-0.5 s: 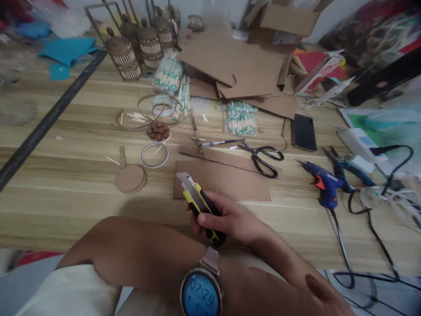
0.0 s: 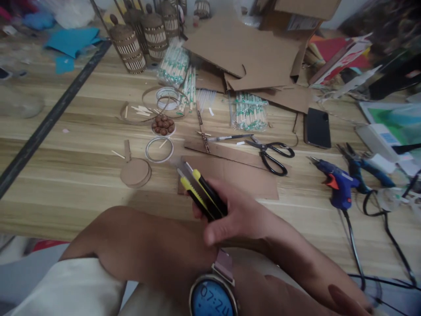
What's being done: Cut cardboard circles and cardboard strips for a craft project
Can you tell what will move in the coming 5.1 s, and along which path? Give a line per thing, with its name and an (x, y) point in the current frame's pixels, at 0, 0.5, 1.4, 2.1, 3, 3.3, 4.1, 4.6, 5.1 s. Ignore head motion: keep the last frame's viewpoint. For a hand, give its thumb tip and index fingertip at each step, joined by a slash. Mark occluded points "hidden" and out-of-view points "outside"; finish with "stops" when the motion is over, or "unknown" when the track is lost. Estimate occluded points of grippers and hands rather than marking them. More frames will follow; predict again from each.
yellow and black utility knife: (202, 193) (270, 185) (221, 119) (255, 158) (265, 189) (247, 189) (234, 185) hidden hidden
rectangular cardboard piece: (230, 178) (230, 178) (230, 178) (231, 176) (227, 173) (233, 165) stops
right hand: (190, 249)/(193, 207) (261, 178)/(258, 182) (216, 126)/(220, 134) (245, 148)/(249, 156) (249, 187)/(254, 192) (242, 190)/(241, 190) (235, 188)/(231, 180) (240, 187)/(228, 179) (245, 182)/(229, 184)

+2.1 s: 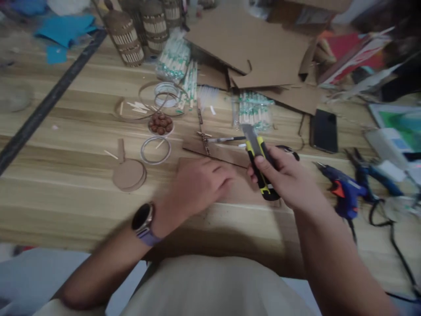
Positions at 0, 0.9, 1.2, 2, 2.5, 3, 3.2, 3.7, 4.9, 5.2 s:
yellow and black utility knife: (261, 165) (269, 198) (249, 196) (234, 191) hidden hidden hidden hidden hidden hidden
rectangular cardboard piece: (234, 184) (228, 179) (235, 172) stops
left hand: (231, 180)/(223, 179) (215, 182)/(214, 166) (221, 167)/(222, 159) (230, 174)/(233, 154) stops
right hand: (251, 155)/(253, 162) (251, 195)/(257, 200) (243, 197)/(242, 197) (236, 194)/(232, 185) (241, 194)/(228, 183) (247, 189)/(229, 189) (250, 192)/(236, 190) (251, 192)/(234, 190) (261, 195)/(243, 190) (255, 192)/(243, 191)

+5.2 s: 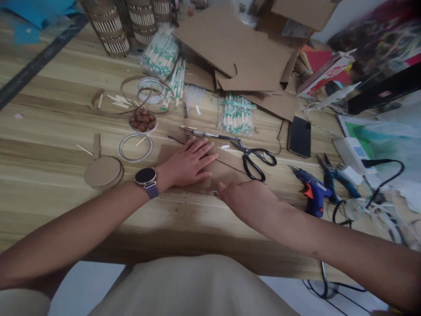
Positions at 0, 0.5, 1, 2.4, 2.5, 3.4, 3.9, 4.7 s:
rectangular cardboard piece: (214, 173) (204, 174) (202, 176) stops
right hand: (233, 192)/(223, 191) (226, 191)/(215, 185) (231, 190)/(216, 185) unknown

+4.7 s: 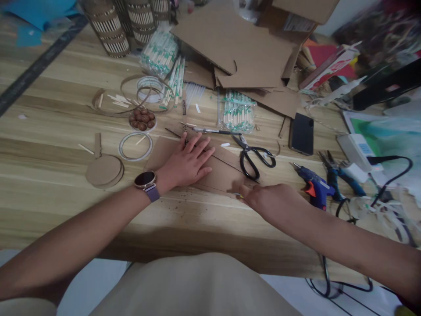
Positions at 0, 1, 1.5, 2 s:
yellow and black utility knife: (242, 197) (253, 201) (256, 202) (265, 205)
right hand: (256, 194)/(239, 188) (275, 197)/(252, 194) (273, 200)/(262, 203) (264, 202)/(265, 202)

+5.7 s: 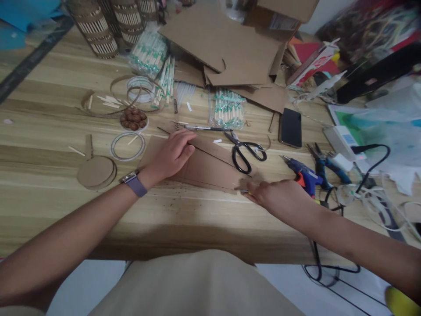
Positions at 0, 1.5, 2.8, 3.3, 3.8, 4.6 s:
yellow and black utility knife: hidden (195, 183) (236, 187) (247, 182) (235, 184) (218, 187)
left hand: (193, 147)/(198, 138) (184, 152)/(189, 139) (194, 158)/(195, 150) (194, 163)/(199, 158) stops

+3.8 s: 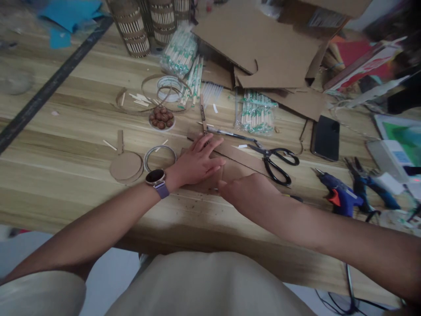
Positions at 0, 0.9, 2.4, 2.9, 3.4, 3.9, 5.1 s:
yellow and black utility knife: (262, 195) (242, 195) (260, 197) hidden hidden hidden (266, 194)
right hand: (241, 189)/(231, 194) (248, 193)/(243, 192) (250, 197)/(249, 193) (211, 190)/(216, 188) (223, 186)/(212, 183) (220, 189)/(212, 187) (223, 189)/(212, 190)

